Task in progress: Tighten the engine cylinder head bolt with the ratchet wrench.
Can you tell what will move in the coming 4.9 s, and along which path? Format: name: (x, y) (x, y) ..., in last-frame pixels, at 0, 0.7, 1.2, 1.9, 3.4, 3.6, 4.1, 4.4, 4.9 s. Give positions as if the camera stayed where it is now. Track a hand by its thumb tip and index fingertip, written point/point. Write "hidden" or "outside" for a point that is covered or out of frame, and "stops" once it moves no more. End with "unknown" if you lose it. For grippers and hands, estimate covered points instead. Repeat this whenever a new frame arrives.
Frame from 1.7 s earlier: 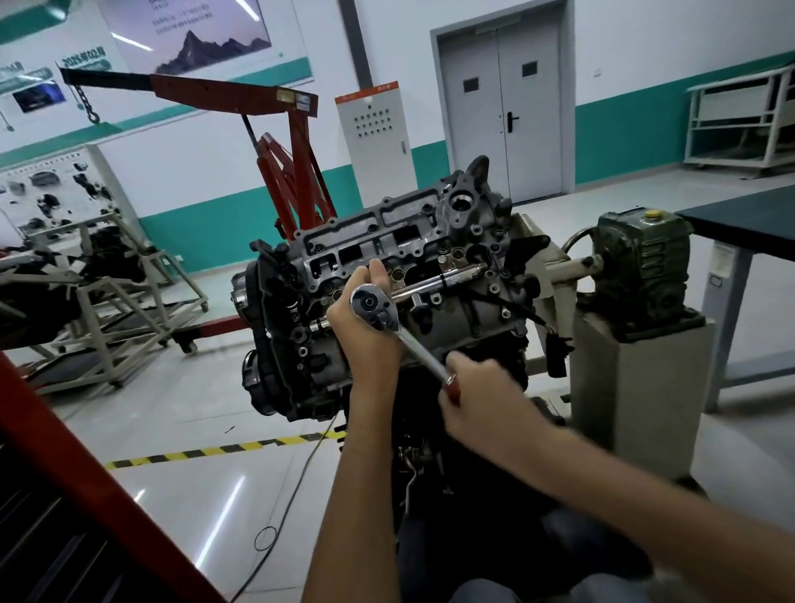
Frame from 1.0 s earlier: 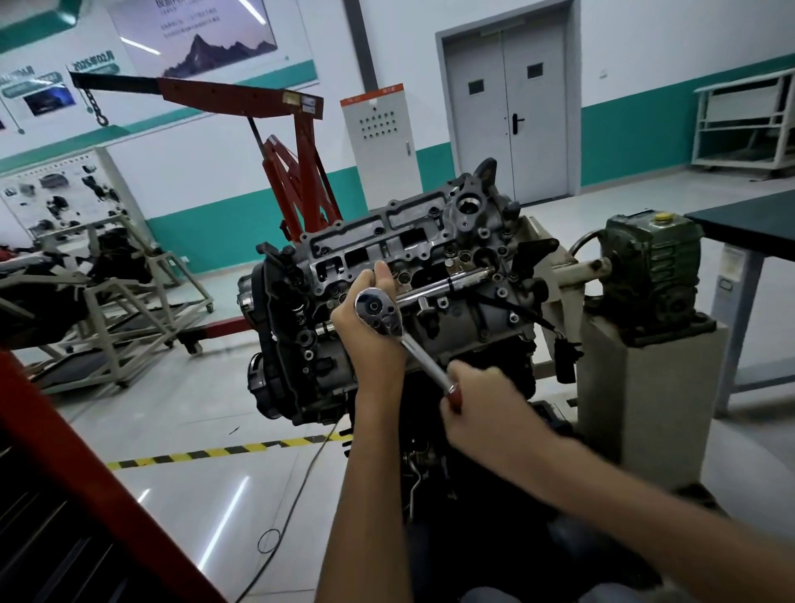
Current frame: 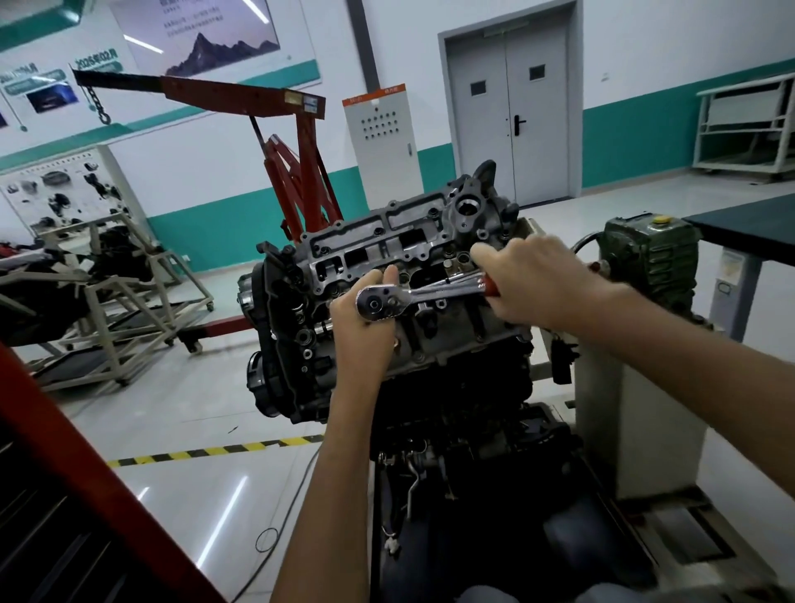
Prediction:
chrome ratchet wrench with red handle: (441, 292) (444, 284) (422, 350) (419, 355) (408, 352) (431, 293) (419, 347) (432, 305) (451, 311)
left hand: (393, 270)/(384, 312) (394, 271)/(385, 312) (387, 279)/(378, 308) (394, 260)/(392, 302) (379, 274)/(372, 312) (388, 279)/(379, 313) (394, 279)/(386, 311) (389, 291)/(384, 309) (406, 291)/(404, 311)
right hand: (490, 287)/(494, 279) (494, 270)/(496, 262) (447, 377)/(458, 376) (434, 408)/(449, 413) (441, 376)/(446, 366) (483, 283)/(484, 275) (445, 381)/(452, 372) (480, 311)/(480, 304) (492, 324)/(496, 315)

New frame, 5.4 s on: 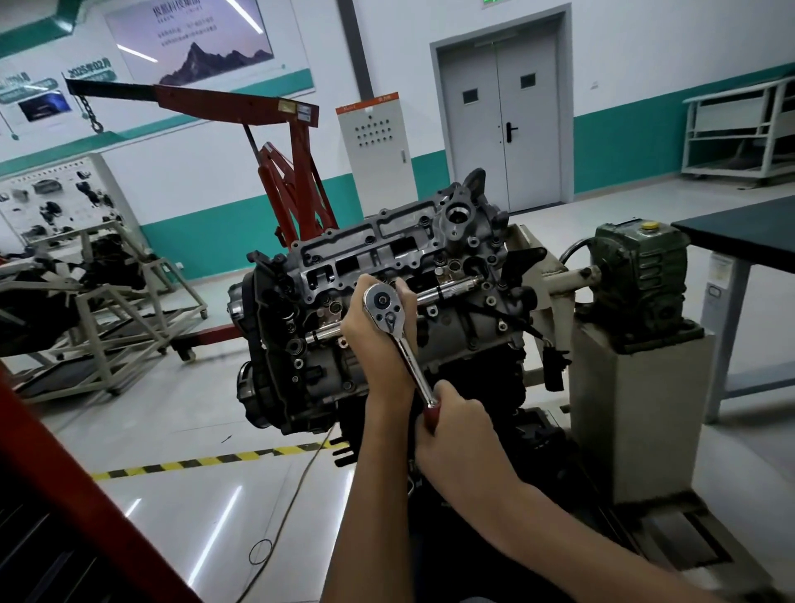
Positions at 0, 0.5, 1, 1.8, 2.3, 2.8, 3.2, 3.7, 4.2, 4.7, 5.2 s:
chrome ratchet wrench with red handle: (412, 364) (424, 333) (429, 302) (433, 296) (421, 344) (409, 363) (429, 298) (420, 355) (420, 359) (422, 324) (431, 319)
left hand: (400, 281)/(395, 300) (386, 298)/(377, 315) (390, 296)/(377, 320) (392, 296)/(375, 322) (390, 290)/(378, 317) (394, 292)/(379, 312) (390, 291)/(373, 321) (391, 291)/(376, 315) (399, 297)/(386, 310) (386, 300)/(369, 321) (394, 297)/(376, 321)
right hand: (420, 411)/(433, 413) (463, 348)/(470, 338) (479, 292)/(478, 287) (479, 297)/(482, 286) (455, 365)/(461, 355) (426, 404)/(438, 398) (481, 293)/(480, 284) (445, 384)/(454, 375) (437, 395)/(447, 390) (470, 327)/(465, 318) (475, 322)/(477, 311)

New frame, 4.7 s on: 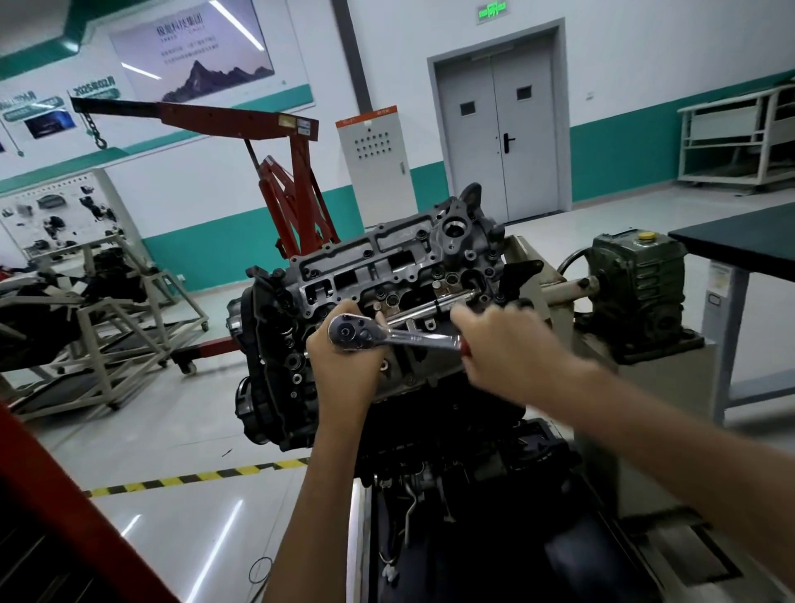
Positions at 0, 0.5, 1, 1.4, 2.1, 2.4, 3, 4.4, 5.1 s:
chrome ratchet wrench with red handle: (419, 339) (428, 335) (409, 374) (419, 348) (424, 339) (412, 375) (398, 383) (404, 385) (411, 382)
left hand: (383, 315)/(367, 338) (391, 312)/(373, 338) (382, 313)/(371, 332) (381, 316)/(367, 335) (390, 314)/(373, 335) (392, 304)/(383, 330) (390, 311)/(373, 329) (396, 315)/(383, 332) (403, 314)/(387, 325)
right hand: (467, 342)/(462, 333) (472, 336)/(474, 326) (432, 407)/(441, 402) (462, 360)/(462, 353) (466, 354)/(468, 350) (433, 416)/(442, 409) (409, 436)/(422, 433) (419, 438)/(431, 441) (424, 435)/(436, 438)

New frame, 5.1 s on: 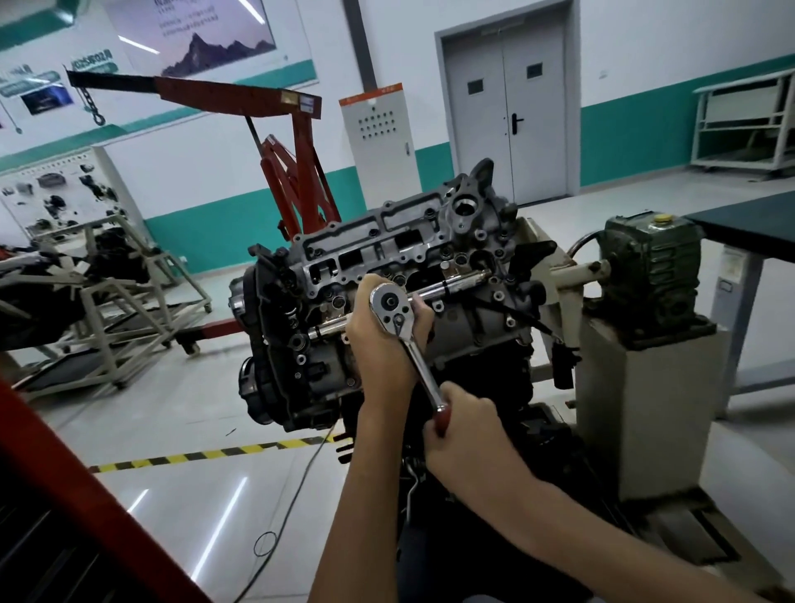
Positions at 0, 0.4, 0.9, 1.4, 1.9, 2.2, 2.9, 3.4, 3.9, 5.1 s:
chrome ratchet wrench with red handle: (420, 364) (445, 295) (441, 350) (423, 364) (433, 332) (406, 372) (401, 379) (431, 344) (444, 307) (439, 343)
left hand: (412, 294)/(396, 305) (405, 297)/(387, 321) (410, 286)/(397, 316) (414, 288)/(400, 304) (391, 296)/(378, 320) (389, 290)/(384, 313) (394, 295)/(378, 327) (396, 297)/(385, 323) (392, 307)/(390, 329) (412, 285)/(396, 315)
right hand: (433, 419)/(445, 421) (497, 292)/(496, 281) (470, 379)/(483, 375) (436, 414)/(449, 415) (481, 338)/(482, 331) (429, 413)/(442, 410) (415, 435)/(429, 439) (466, 373)/(472, 367) (498, 298)/(497, 289) (472, 376)/(481, 372)

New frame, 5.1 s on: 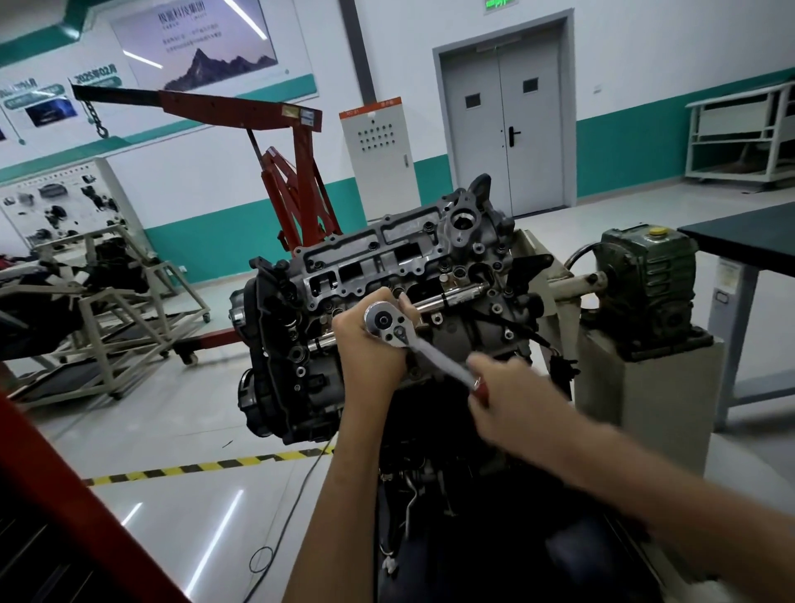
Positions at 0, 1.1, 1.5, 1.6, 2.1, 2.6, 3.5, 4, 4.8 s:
chrome ratchet wrench with red handle: (437, 357) (436, 351) (425, 363) (449, 319) (414, 391) (424, 370) (412, 377) (436, 352) (420, 375)
left hand: (410, 299)/(394, 329) (398, 311)/(389, 330) (390, 312)/(383, 338) (400, 310)/(399, 333) (399, 295)/(384, 333) (387, 287)/(385, 326) (394, 276)/(393, 318) (396, 290)/(390, 325) (394, 282)/(392, 316)
right hand: (470, 389)/(479, 385) (467, 382)/(475, 375) (473, 367)/(475, 360) (497, 314)/(495, 303) (436, 433)/(447, 433) (451, 409)/(460, 406) (422, 430)/(431, 436) (469, 379)/(474, 377) (439, 422)/(445, 422)

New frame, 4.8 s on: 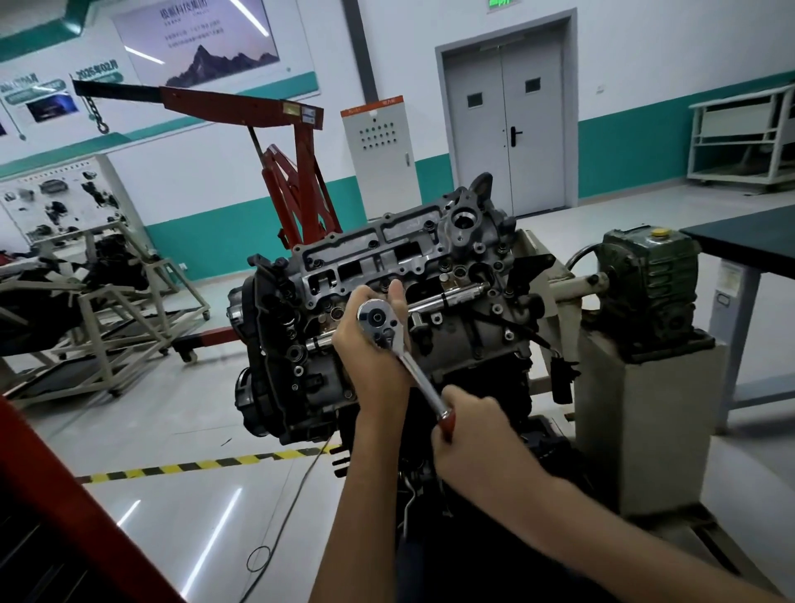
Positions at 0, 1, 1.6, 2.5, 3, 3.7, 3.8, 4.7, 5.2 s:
chrome ratchet wrench with red handle: (419, 375) (440, 349) (430, 368) (433, 337) (405, 379) (417, 368) (421, 348) (443, 313) (412, 361)
left hand: (393, 281)/(391, 315) (402, 288)/(390, 328) (408, 283)/(397, 321) (396, 298)/(381, 332) (394, 284)/(380, 327) (376, 290)/(369, 339) (378, 298)/(366, 342) (391, 296)/(377, 335) (378, 293)/(360, 337)
right hand: (437, 423)/(443, 424) (477, 369)/(484, 364) (447, 414)/(458, 413) (479, 339)/(484, 330) (420, 431)/(431, 431) (446, 396)/(460, 390) (459, 360)/(469, 356) (490, 312)/(495, 304) (446, 385)/(456, 378)

